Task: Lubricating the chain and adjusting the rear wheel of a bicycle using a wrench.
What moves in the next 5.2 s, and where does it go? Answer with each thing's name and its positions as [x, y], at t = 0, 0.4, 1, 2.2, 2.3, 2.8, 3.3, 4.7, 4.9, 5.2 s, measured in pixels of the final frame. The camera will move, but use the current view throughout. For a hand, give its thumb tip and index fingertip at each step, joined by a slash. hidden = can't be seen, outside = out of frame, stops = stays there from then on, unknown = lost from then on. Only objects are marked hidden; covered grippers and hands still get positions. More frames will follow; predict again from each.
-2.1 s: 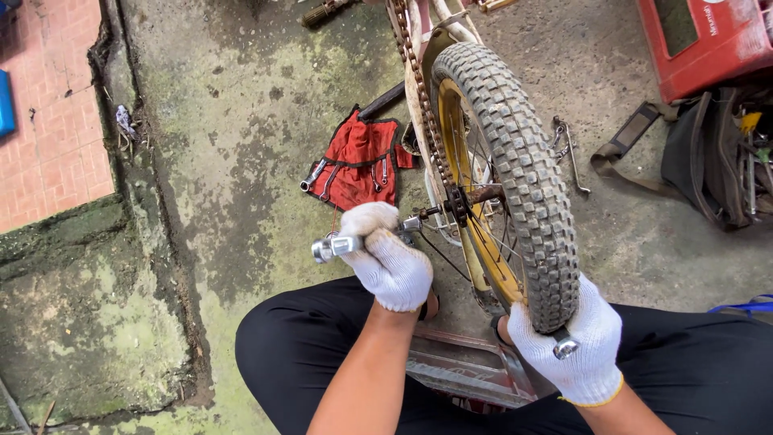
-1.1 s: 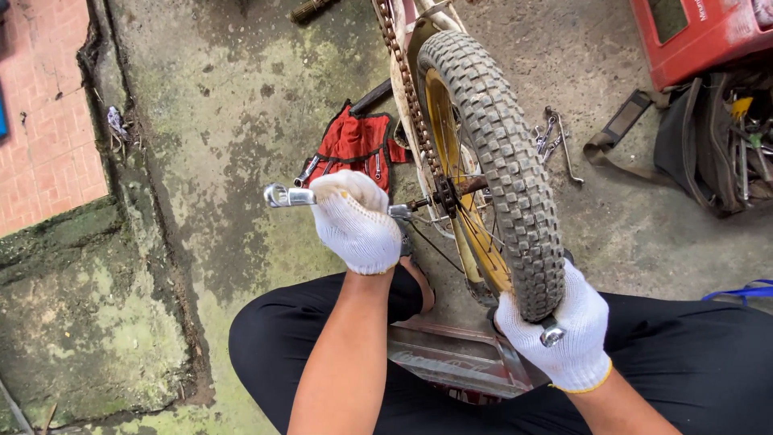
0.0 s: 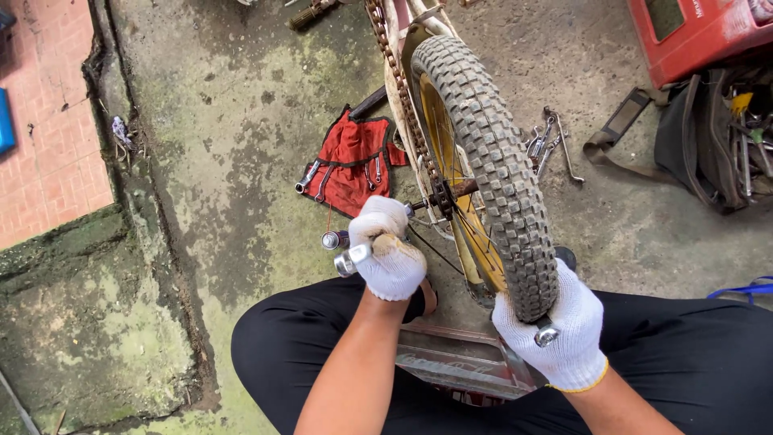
long offset ring wrench: [372, 238] [355, 159] [392, 218] [390, 222] [393, 220] [396, 218] [397, 217] [404, 220] [402, 218] [399, 205]
left hand: [382, 241]/[398, 237] [336, 131]/[369, 147] [393, 181]/[393, 199] [401, 228]/[397, 228] [402, 229]/[395, 228] [393, 227]/[402, 209] [415, 220]/[411, 193] [401, 232]/[402, 228] [404, 207]/[404, 206] [397, 175]/[389, 181]
right hand: [506, 288]/[528, 285] [506, 287]/[526, 287] [500, 300]/[520, 299] [510, 294]/[530, 290] [508, 295]/[533, 284] [505, 297]/[534, 290] [504, 296]/[531, 289] [508, 296]/[533, 290] [509, 293]/[527, 299] [503, 296]/[523, 296]

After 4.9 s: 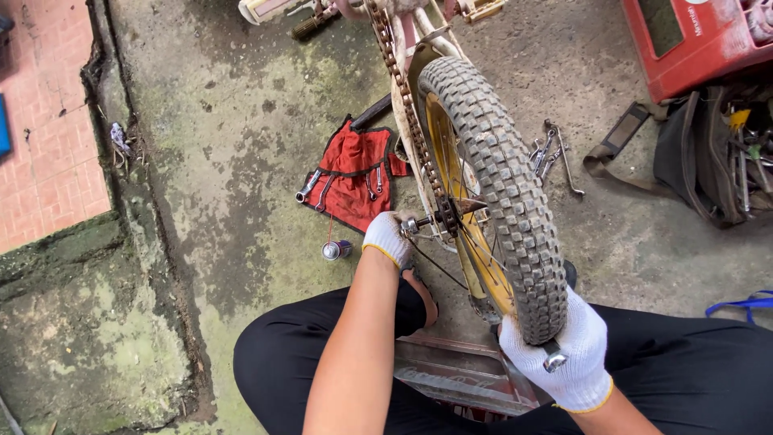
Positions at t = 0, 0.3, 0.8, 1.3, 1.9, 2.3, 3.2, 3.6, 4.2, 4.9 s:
long offset ring wrench: [402, 228] [399, 216] [362, 209] [352, 192] [348, 212] [371, 238] [370, 169] [403, 230] stops
left hand: [404, 217]/[404, 216] [397, 185]/[390, 192] [335, 156]/[348, 163] [320, 148]/[354, 156] [327, 189]/[359, 201] [367, 227]/[381, 230] [343, 95]/[364, 118] [409, 212]/[407, 225] [394, 235]/[408, 215] [400, 240]/[408, 230]
right hand: [512, 311]/[530, 318] [506, 314]/[526, 314] [504, 316]/[530, 306] [505, 314]/[534, 300] [508, 315]/[540, 298] [510, 312]/[538, 297] [511, 316]/[529, 307] [507, 316]/[522, 304] [506, 313]/[522, 310] [505, 309]/[524, 301]

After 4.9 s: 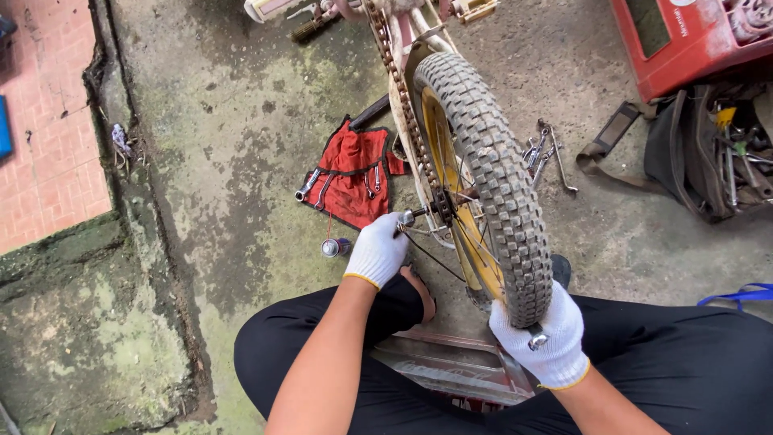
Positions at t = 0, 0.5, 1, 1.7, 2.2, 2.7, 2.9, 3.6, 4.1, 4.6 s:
long offset ring wrench: [400, 226] [399, 226] [403, 223] [402, 224] [401, 225] [400, 223] [392, 205] [321, 180] [351, 209] [360, 233]
left hand: [400, 235]/[408, 225] [393, 235]/[398, 198] [417, 226]/[410, 204] [391, 210]/[401, 219] [401, 244]/[402, 231] [400, 196]/[403, 195] [379, 170]/[376, 178] [264, 132]/[290, 142] [313, 166]/[338, 186] [336, 229]/[370, 252]

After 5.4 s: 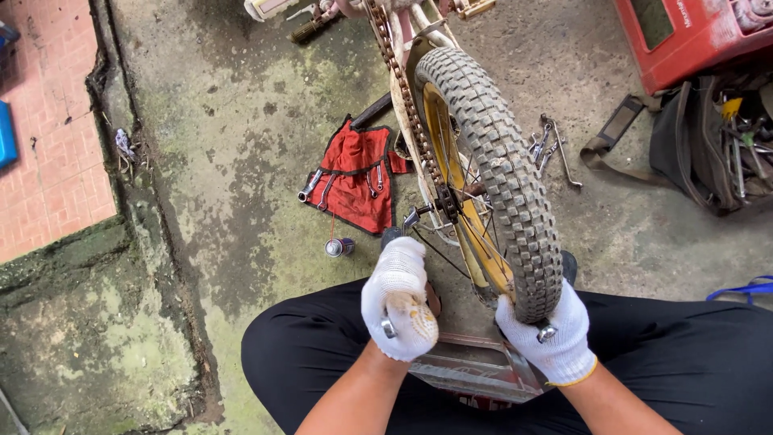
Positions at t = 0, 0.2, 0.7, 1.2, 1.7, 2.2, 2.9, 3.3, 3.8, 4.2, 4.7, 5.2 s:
long offset ring wrench: [397, 268] [390, 260] [370, 161] [406, 231] [404, 226] [405, 225] [412, 219] [413, 217] [413, 221] [408, 220] [377, 208] [366, 165]
chrome ring wrench: [545, 331] [547, 333] [547, 349] [543, 349] [543, 335] [542, 330] [482, 316] [451, 309] stops
left hand: [406, 308]/[422, 298] [380, 292]/[412, 285] [347, 82]/[357, 105] [413, 219]/[402, 232] [412, 231]/[409, 221] [410, 230]/[407, 238] [411, 236]/[411, 238] [418, 231]/[416, 234] [412, 227]/[409, 232] [413, 230]/[411, 233] [399, 231]/[390, 235] [412, 203]/[408, 182]
right hand: [505, 298]/[527, 277] [506, 297]/[523, 278] [506, 298]/[528, 280] [503, 297]/[523, 284] [502, 298]/[522, 278] [504, 297]/[519, 280] [419, 343]/[421, 330] [409, 235]/[427, 214] [412, 234]/[422, 215] [409, 245]/[409, 221] [424, 236]/[433, 223] [505, 327]/[485, 291]

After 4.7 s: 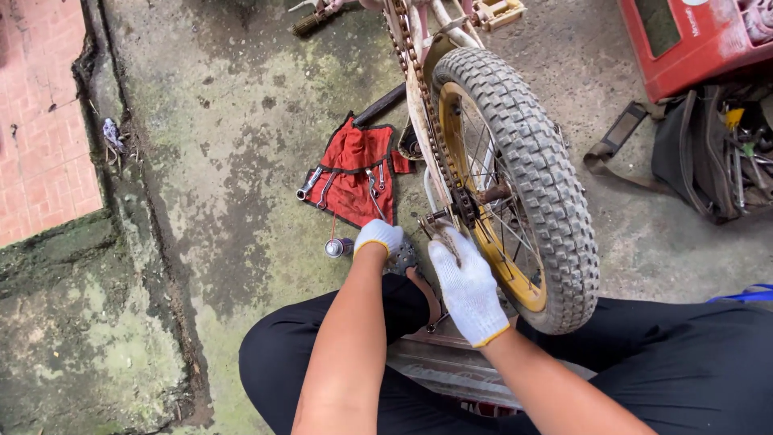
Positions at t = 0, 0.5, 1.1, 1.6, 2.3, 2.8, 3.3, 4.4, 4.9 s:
long offset ring wrench: [377, 205] [373, 162] [373, 162] [373, 162] [368, 161] [370, 154] [358, 147] [368, 252] [391, 230]
bicycle rear wheel with yellow rim: [515, 191] [515, 191] [503, 181] [502, 180] [517, 172] hidden hidden [514, 182] [514, 182]
left hand: [398, 229]/[388, 233] [420, 203]/[415, 181] [431, 219]/[421, 201] [384, 196]/[390, 182] [365, 193]/[368, 191] [374, 177]/[370, 177] [357, 162]/[350, 171] [343, 249]/[340, 241] [371, 229]/[364, 234]
right hand: [431, 236]/[438, 223] [531, 335]/[510, 298] [517, 258]/[558, 171] [520, 257]/[561, 174] [528, 275]/[573, 187] unknown

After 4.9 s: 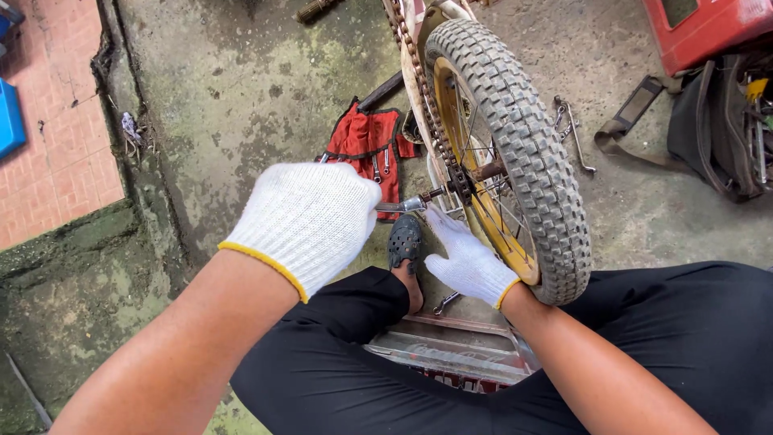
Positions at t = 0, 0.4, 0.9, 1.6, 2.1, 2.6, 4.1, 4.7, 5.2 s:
long offset ring wrench: [377, 208] [388, 202] [410, 195] [418, 228] [417, 246] [434, 249] [409, 208] stops
left hand: [363, 210]/[356, 215] [374, 216]/[376, 221] [392, 229]/[387, 227] [418, 271]/[411, 260] [430, 302]/[418, 266] [454, 316]/[447, 286] [421, 189]/[418, 212] [411, 207]/[406, 208] [409, 204]/[419, 190]

